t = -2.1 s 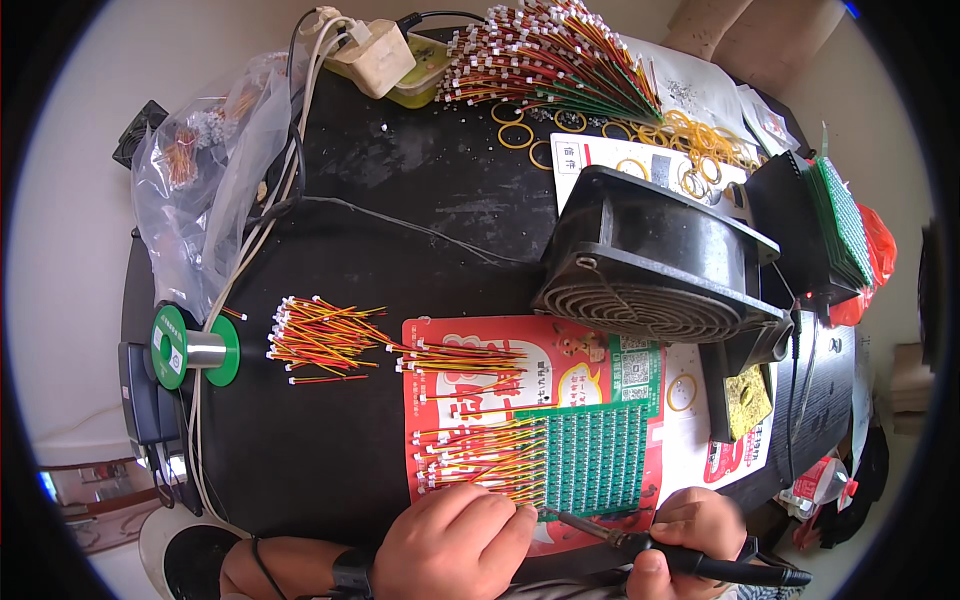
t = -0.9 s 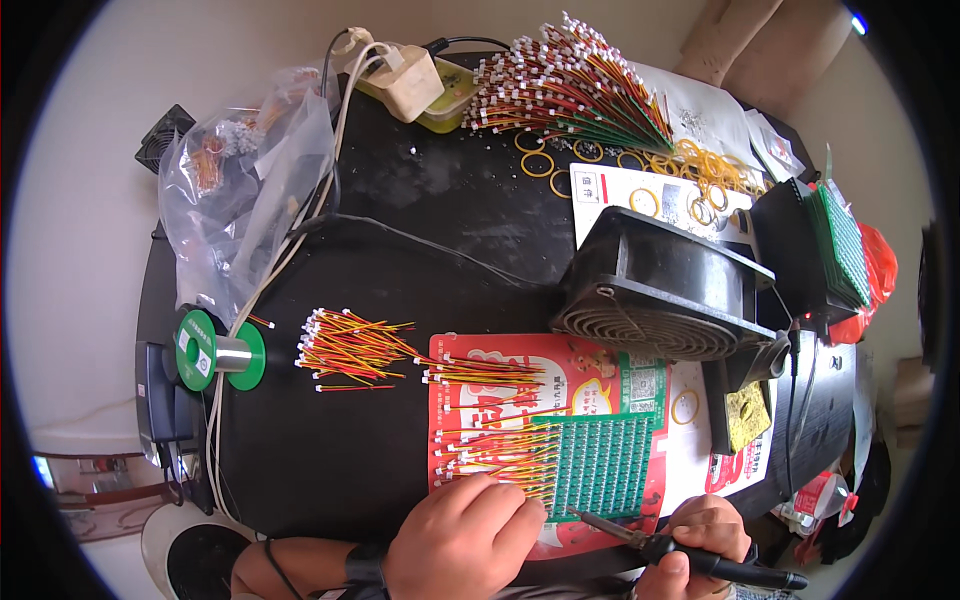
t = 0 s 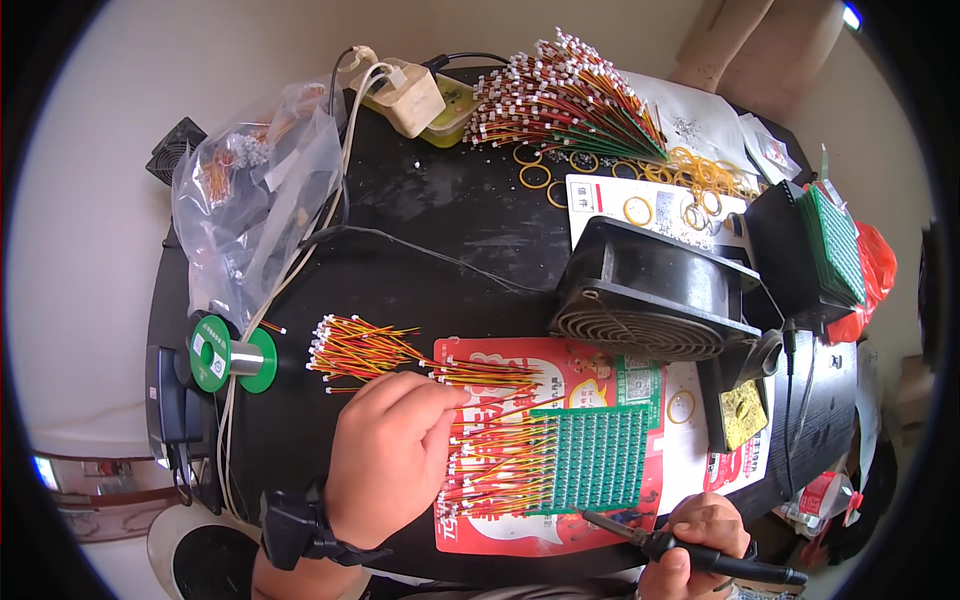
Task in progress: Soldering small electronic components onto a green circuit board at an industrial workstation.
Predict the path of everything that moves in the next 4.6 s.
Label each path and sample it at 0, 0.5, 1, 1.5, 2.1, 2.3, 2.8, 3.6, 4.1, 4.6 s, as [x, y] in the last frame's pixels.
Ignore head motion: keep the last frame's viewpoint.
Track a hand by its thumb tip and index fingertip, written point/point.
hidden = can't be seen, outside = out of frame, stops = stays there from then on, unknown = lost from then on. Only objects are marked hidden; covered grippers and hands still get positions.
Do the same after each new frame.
black soldering iron: [690, 555] [691, 553] [687, 553] [685, 552] [673, 557] [670, 557] [667, 555] [670, 554] [669, 554] [678, 558]
red and yellow wire lead: [487, 402] [508, 526] [536, 514] [541, 514] hidden hidden hidden hidden hidden hidden
left hand: [444, 410]/[456, 397] [465, 483]/[501, 483] [525, 527]/[517, 518] [532, 537]/[544, 522] [529, 529]/[540, 511] [528, 530]/[541, 511] [527, 531]/[542, 509] [531, 530]/[536, 519] [533, 528]/[535, 518] unknown
right hand: [677, 554]/[689, 530] [658, 556]/[682, 523] [661, 552]/[679, 527] [659, 552]/[679, 527] [634, 559]/[661, 533] [632, 556]/[659, 531] [632, 555]/[658, 530] [636, 553]/[661, 531] [634, 553]/[658, 530] [640, 558]/[666, 532]

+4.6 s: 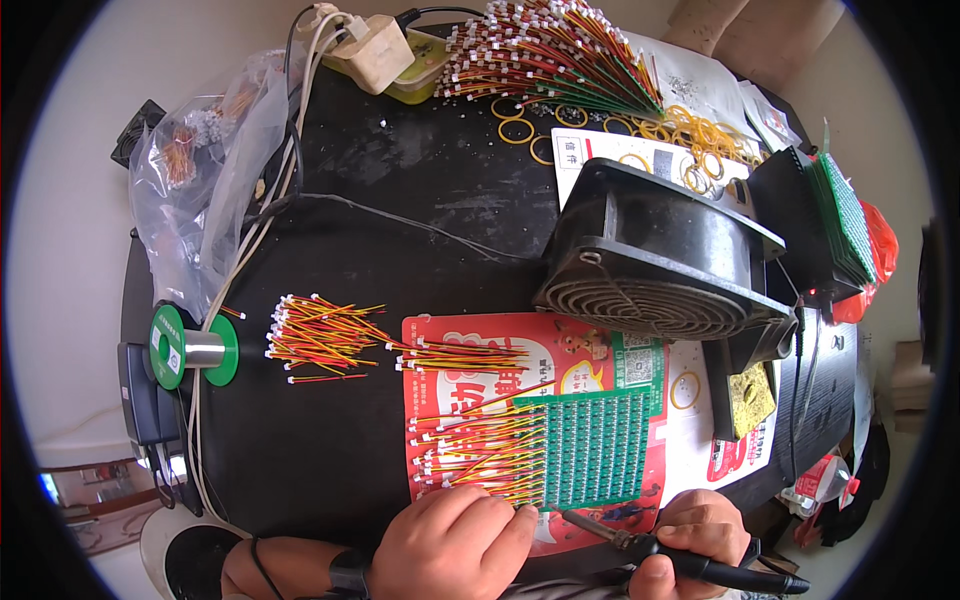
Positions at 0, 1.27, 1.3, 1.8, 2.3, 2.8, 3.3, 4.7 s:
black soldering iron: [682, 562] [675, 560] [673, 561] [691, 560] [797, 417] [851, 510] [874, 484] [797, 445]
green circuit board panel: [585, 449] [585, 449] [585, 449] [585, 449] [585, 449] [577, 457] [576, 457] [563, 484]
right hand: [641, 563]/[670, 534] [632, 560]/[661, 531] [632, 560]/[661, 531] [664, 571]/[688, 529] [776, 427]/[803, 389] unknown

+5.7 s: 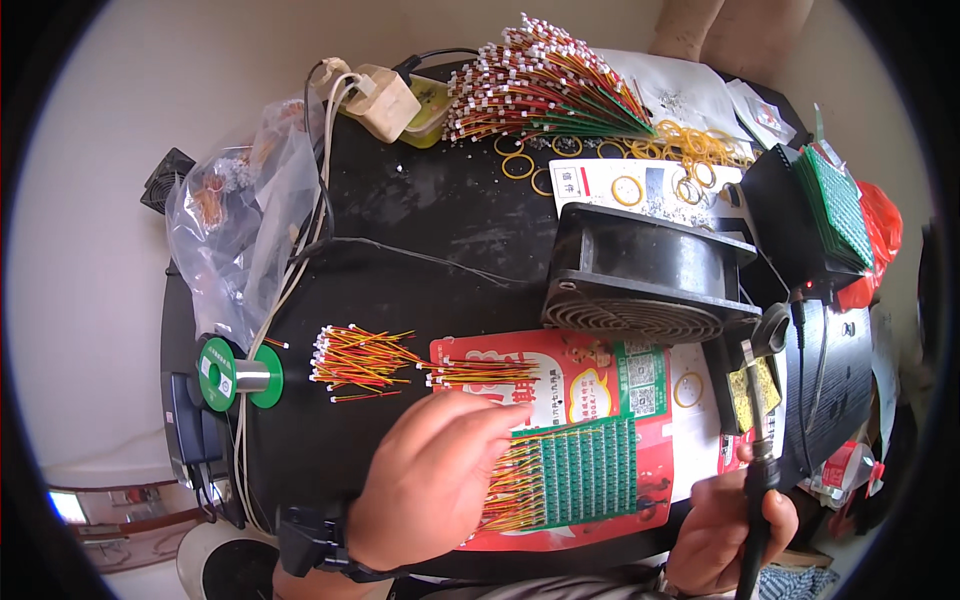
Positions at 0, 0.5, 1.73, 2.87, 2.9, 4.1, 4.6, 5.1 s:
black soldering iron: [761, 472] [746, 491] [712, 496] [680, 507] [679, 507] [662, 505] stops
red and yellow wire lead: [522, 432] [564, 448] [535, 460] stops
left hand: [501, 440]/[516, 422] [525, 462]/[541, 444] [503, 451]/[512, 442] [519, 488]/[536, 468] stops
right hand: [718, 546]/[764, 511] [754, 540]/[768, 470] [707, 513]/[725, 469] [660, 518]/[684, 477] [659, 518]/[683, 478] [626, 511]/[657, 476] [641, 516]/[671, 473] [625, 506]/[661, 472]

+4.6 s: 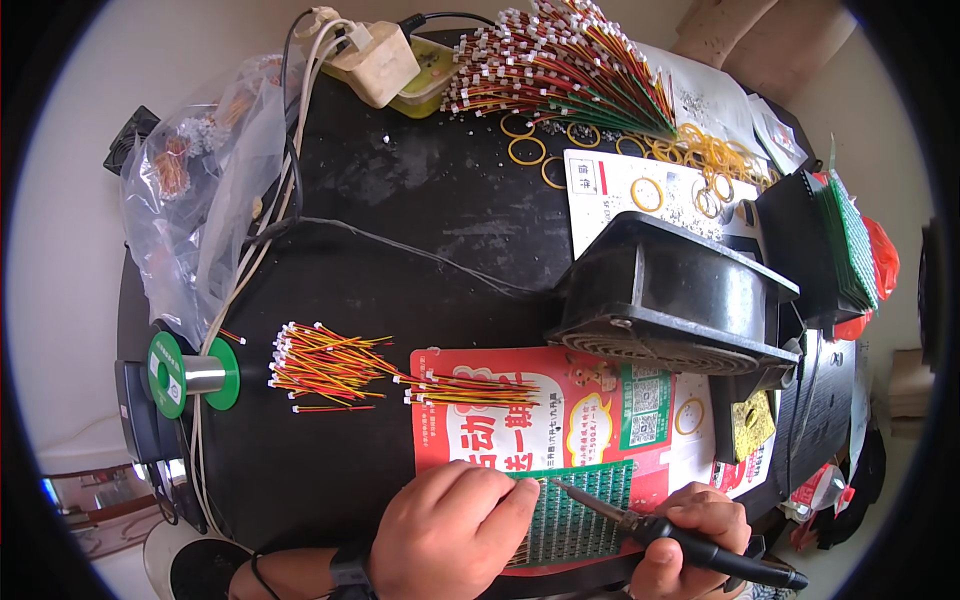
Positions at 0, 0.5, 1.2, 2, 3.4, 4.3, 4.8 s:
left hand: [511, 507]/[526, 492] [512, 508]/[527, 493] [511, 509]/[528, 492] [518, 512]/[525, 493] [514, 512]/[528, 493] [515, 511]/[527, 497] [428, 412]/[443, 382]
right hand: [645, 553]/[677, 509] [629, 543]/[668, 508] [651, 547]/[679, 511] [624, 543]/[662, 505] [636, 540]/[665, 512] [656, 551]/[679, 515] [662, 549]/[686, 514]

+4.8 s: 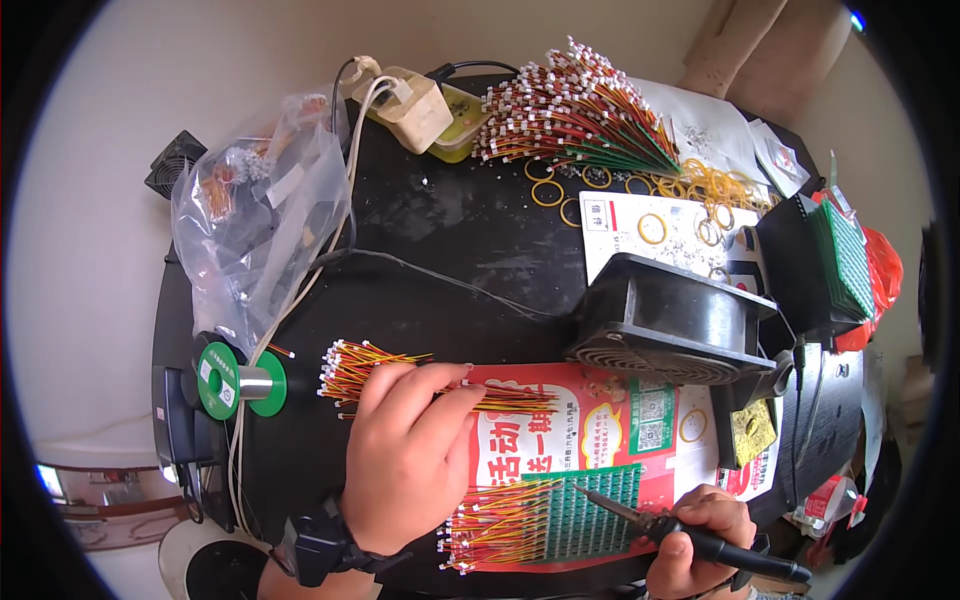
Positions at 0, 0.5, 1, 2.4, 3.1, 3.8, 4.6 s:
small bunch of red and yellow wire leads: [502, 399] [514, 418] [510, 419] stops
few red and yellow wire leads: hidden hidden [507, 445] [539, 486] stops
left hand: [461, 419]/[476, 392] [475, 447]/[500, 434] [479, 448]/[482, 442] [538, 511]/[540, 502] [529, 523]/[541, 505] [533, 521]/[545, 507] [538, 520]/[546, 504]
right hand: [665, 539]/[688, 509] [669, 535]/[686, 509] [669, 537]/[691, 509] [654, 541]/[679, 515] [641, 545]/[670, 516] stops

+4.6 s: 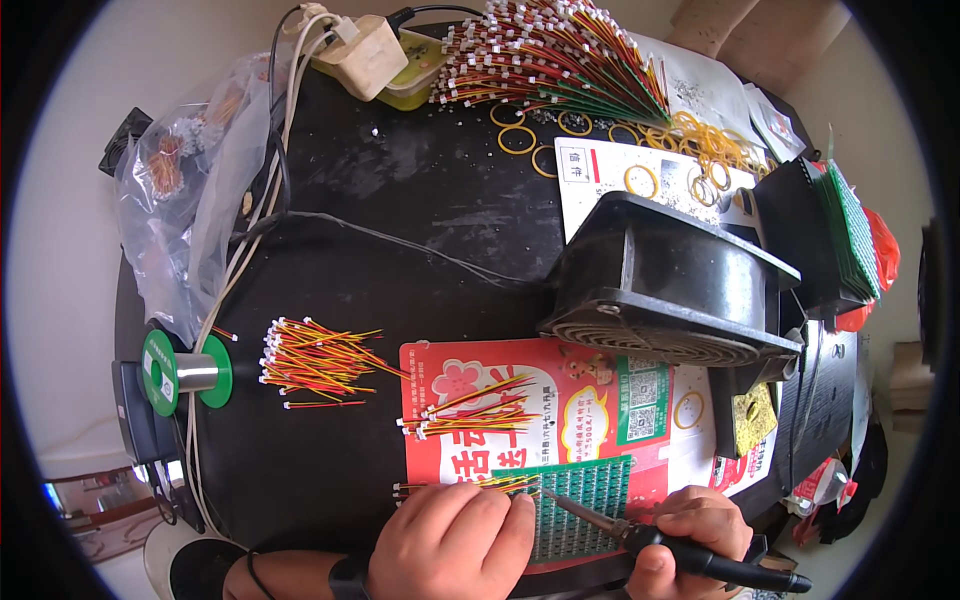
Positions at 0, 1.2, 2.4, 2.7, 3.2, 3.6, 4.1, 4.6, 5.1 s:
left hand: [513, 521]/[522, 503] [502, 513]/[516, 495] [507, 519]/[517, 504] [506, 518]/[516, 506] [507, 518]/[516, 502] [508, 520]/[516, 503] [508, 517]/[515, 503] [432, 417]/[442, 393] [417, 436]/[437, 414]

